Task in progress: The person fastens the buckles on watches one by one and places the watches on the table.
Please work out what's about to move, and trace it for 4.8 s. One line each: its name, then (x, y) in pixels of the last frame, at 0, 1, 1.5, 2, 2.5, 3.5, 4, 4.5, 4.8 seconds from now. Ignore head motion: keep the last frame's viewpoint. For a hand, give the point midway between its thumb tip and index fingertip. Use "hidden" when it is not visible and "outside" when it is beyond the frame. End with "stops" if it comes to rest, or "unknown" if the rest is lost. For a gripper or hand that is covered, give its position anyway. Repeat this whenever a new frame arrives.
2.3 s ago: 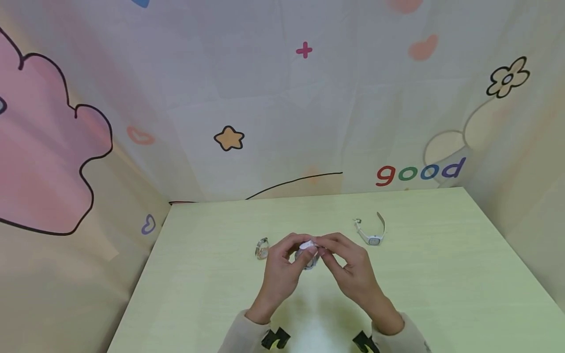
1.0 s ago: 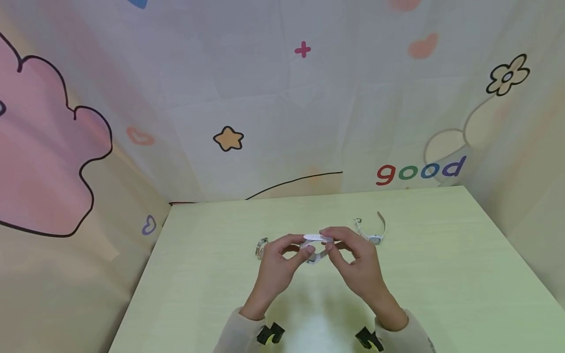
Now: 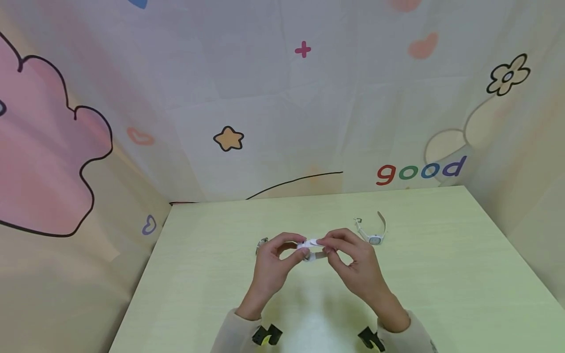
white watch with rectangular face: (311, 251) (314, 253) (313, 255) (316, 254) (316, 255) (314, 248) (310, 244) (307, 239) (308, 237)
left hand: (309, 240) (314, 242) (313, 243) (313, 242) (312, 241) (308, 238) (306, 232) (304, 228) (304, 226)
right hand: (324, 242) (320, 243) (323, 244) (322, 240) (323, 242) (322, 238) (319, 233) (315, 229) (315, 226)

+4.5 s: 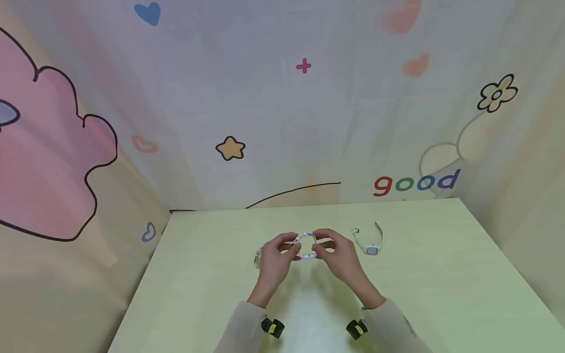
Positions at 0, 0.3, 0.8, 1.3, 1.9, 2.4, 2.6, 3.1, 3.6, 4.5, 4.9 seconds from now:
left hand: (302, 236) (303, 234) (303, 237) (303, 240) (302, 243) (302, 234) (307, 233) (318, 232) (331, 226) (347, 224) (356, 232)
right hand: (314, 236) (314, 234) (314, 236) (315, 241) (315, 243) (321, 237) (326, 236) (341, 234) (360, 229) (379, 225) (379, 229)

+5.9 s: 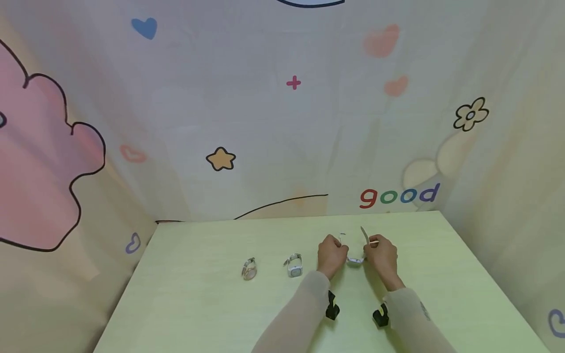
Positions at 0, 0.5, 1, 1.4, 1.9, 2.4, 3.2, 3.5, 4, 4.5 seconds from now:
white watch with rectangular face: (355, 255) (353, 247) (342, 245) (326, 246) (308, 242) (301, 243) (299, 251) (303, 249) (305, 252) (307, 254)
left hand: (342, 242) (344, 232) (331, 227) (317, 229) (304, 229) (307, 236) (303, 237) (304, 240) (307, 242) (308, 245)
right hand: (365, 239) (357, 230) (348, 230) (336, 233) (323, 242) (321, 244) (313, 252) (316, 253) (312, 256) (312, 256)

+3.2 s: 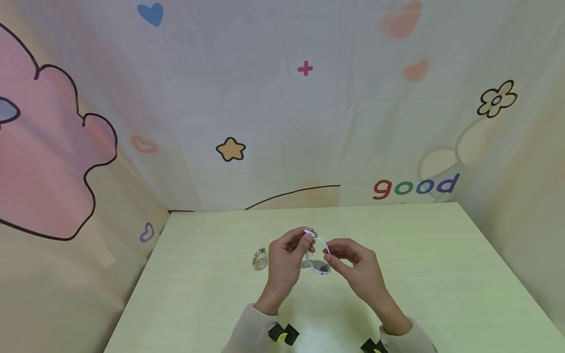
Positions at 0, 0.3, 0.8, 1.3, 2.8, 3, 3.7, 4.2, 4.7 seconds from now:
left hand: (314, 230) (316, 234) (319, 236) (320, 238) (324, 248) stops

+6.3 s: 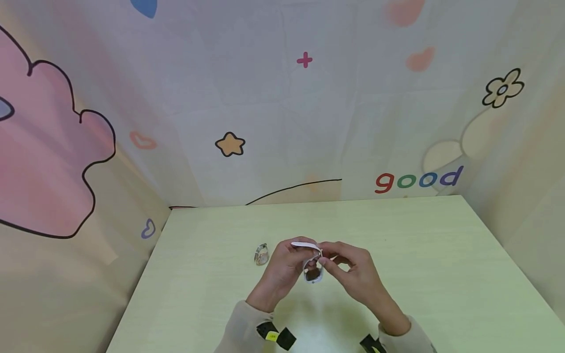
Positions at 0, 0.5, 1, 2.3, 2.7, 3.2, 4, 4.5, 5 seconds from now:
white watch with rectangular face: (313, 264) (321, 263) (316, 259) (315, 252) (315, 252) (317, 254) stops
right hand: (319, 249) (324, 247) (325, 245) (328, 242) (330, 244) (330, 243) (330, 244) (331, 249) (324, 246)

